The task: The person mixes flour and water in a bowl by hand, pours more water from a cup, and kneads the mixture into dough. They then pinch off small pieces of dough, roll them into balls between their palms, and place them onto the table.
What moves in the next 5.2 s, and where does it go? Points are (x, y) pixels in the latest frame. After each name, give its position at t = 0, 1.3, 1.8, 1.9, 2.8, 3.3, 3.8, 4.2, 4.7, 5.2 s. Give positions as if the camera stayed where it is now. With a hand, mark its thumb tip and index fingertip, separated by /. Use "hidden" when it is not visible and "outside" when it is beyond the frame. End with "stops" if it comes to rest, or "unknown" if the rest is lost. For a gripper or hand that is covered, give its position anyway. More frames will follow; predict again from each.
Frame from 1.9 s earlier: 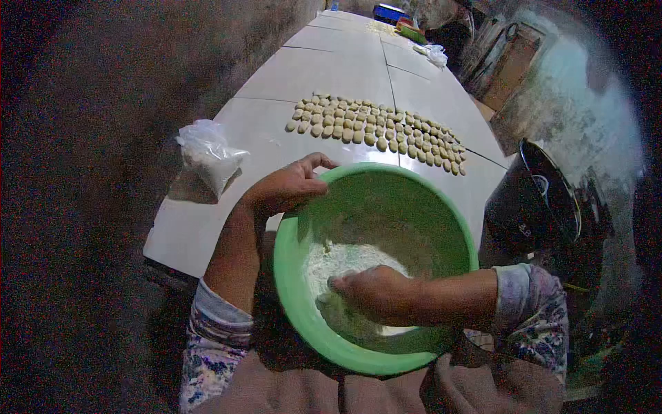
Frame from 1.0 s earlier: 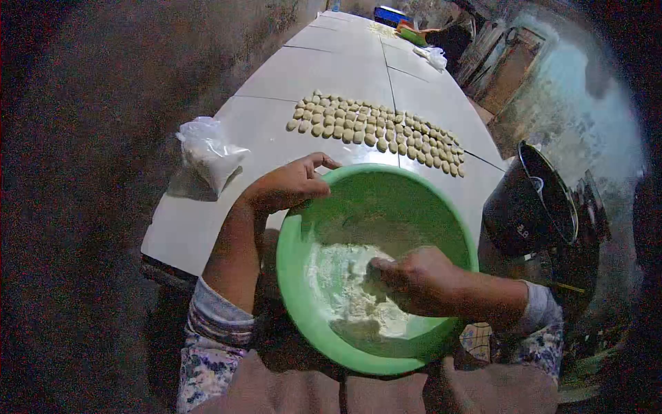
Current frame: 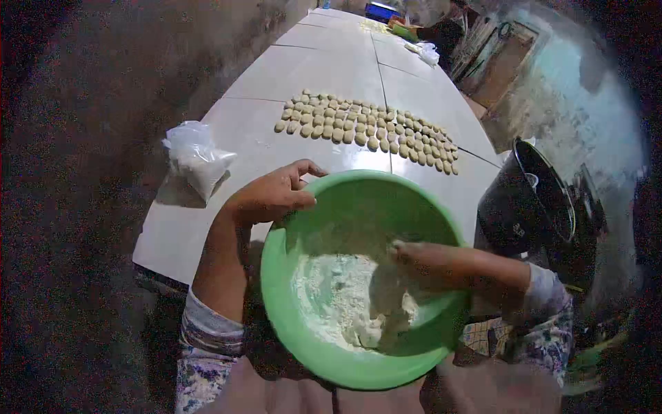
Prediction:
right hand: (402, 269)/(393, 262) (417, 289)/(401, 285) (380, 268)/(361, 263) (369, 253)/(358, 247) (384, 268)/(366, 242) (392, 282)/(380, 273) (385, 292)/(379, 286) (393, 265)/(378, 248) (406, 285)/(402, 277) (409, 293)/(399, 286)

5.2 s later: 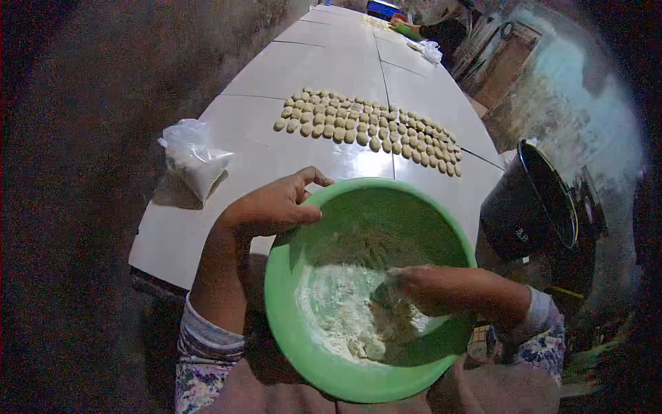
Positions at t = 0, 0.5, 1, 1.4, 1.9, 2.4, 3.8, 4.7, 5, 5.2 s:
right hand: (410, 300)/(401, 292) (387, 249)/(369, 239) (420, 296)/(411, 288) (397, 341)/(384, 318) (392, 307)/(376, 298) (414, 335)/(366, 319) (376, 311)/(378, 294) (370, 336)/(345, 336) (370, 317)/(361, 303) (371, 316)/(357, 285)

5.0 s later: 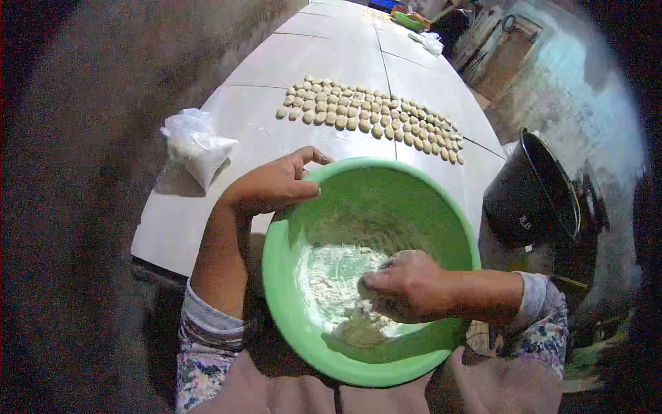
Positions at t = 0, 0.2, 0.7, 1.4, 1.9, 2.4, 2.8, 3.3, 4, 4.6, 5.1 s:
right hand: (374, 301)/(365, 287) (375, 299)/(360, 268) (372, 288)/(369, 274) (394, 305)/(349, 272) (362, 282)/(348, 266) (419, 300)/(374, 278) (368, 293)/(358, 284) (382, 289)/(372, 272) (370, 296)/(357, 282) (402, 300)/(399, 282) (375, 279)/(367, 268)

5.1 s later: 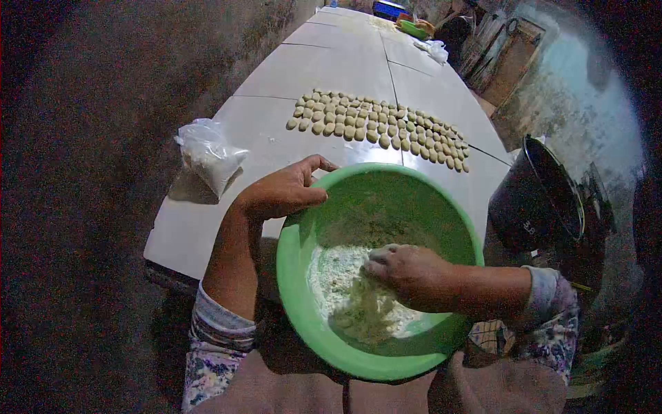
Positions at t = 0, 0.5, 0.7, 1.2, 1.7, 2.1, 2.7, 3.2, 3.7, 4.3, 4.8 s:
left hand: (323, 198)/(335, 176) (325, 196)/(336, 173) (326, 195)/(332, 173) (349, 277)/(349, 237) (264, 287)/(246, 258) (253, 267)/(252, 255) (264, 278)/(260, 264) (267, 278)/(261, 259) (245, 260)/(245, 247) (254, 274)/(253, 258) (251, 271)/(251, 258)
right hand: (380, 281)/(373, 270) (425, 283)/(409, 253) (444, 268)/(425, 240) (443, 300)/(428, 277) (557, 168)/(559, 160) (524, 186)/(519, 182) (534, 185)/(534, 182) (545, 182)/(542, 183) (565, 166)/(566, 167) (569, 161)/(568, 158) (568, 162)/(568, 156)

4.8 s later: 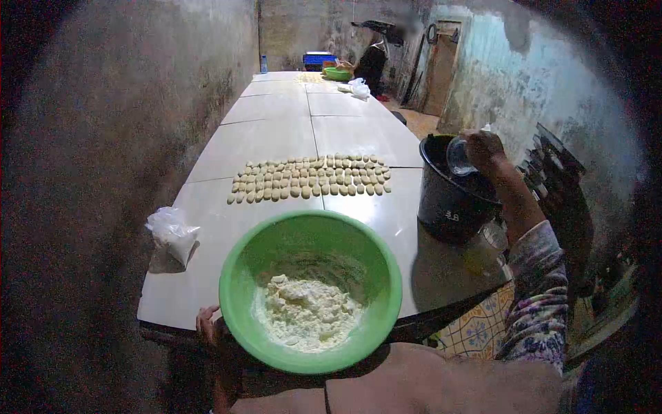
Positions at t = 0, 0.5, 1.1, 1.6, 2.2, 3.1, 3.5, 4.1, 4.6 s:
green plastic mixing bowl: (310, 292) (310, 292) (310, 292) (310, 292) (310, 292) (298, 292) (289, 293) stops
clear plastic cup: (461, 156) (429, 145) (318, 237) (365, 179) (409, 177) (454, 176) stops
right hand: (467, 138)/(466, 133) (446, 123)/(434, 110) (326, 266)/(301, 243) (381, 156)/(371, 142) (428, 158)/(426, 147) (319, 334)/(305, 335) (271, 286)/(259, 277) (319, 291)/(312, 294) (301, 305)/(293, 293)

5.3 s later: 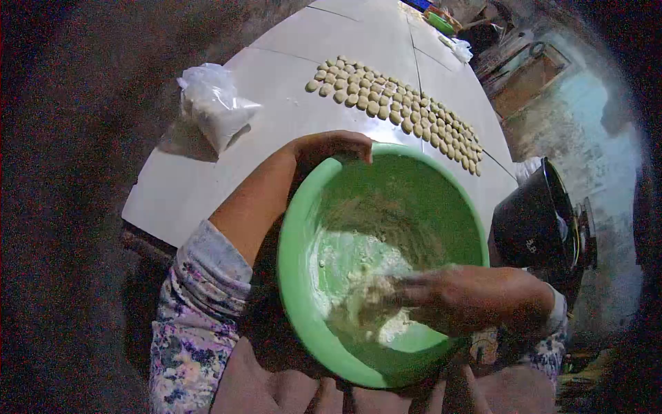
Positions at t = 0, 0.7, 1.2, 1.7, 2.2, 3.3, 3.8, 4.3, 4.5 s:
green plastic mixing bowl: (383, 265) (384, 265) (401, 247) stops
clear plastic bag of flour: (221, 114) (221, 114) (219, 115) (217, 116) (238, 126) (383, 207) (385, 203) (387, 214) (388, 199)
left hand: (349, 158)/(364, 151) (355, 165)/(373, 152) (288, 65)/(288, 58) (221, 102)/(179, 107) (243, 109)/(215, 101) (387, 222)/(402, 203) (397, 220)/(404, 209) (387, 227)/(392, 209) (384, 219)/(395, 191)
right hand: (419, 312)/(384, 292) (385, 309)/(368, 292) (382, 295)/(361, 268) (418, 276)/(403, 255) (429, 279)/(411, 245) (430, 266)/(420, 244) (422, 253)/(413, 238) (433, 245)/(420, 244) (430, 244)/(418, 241)

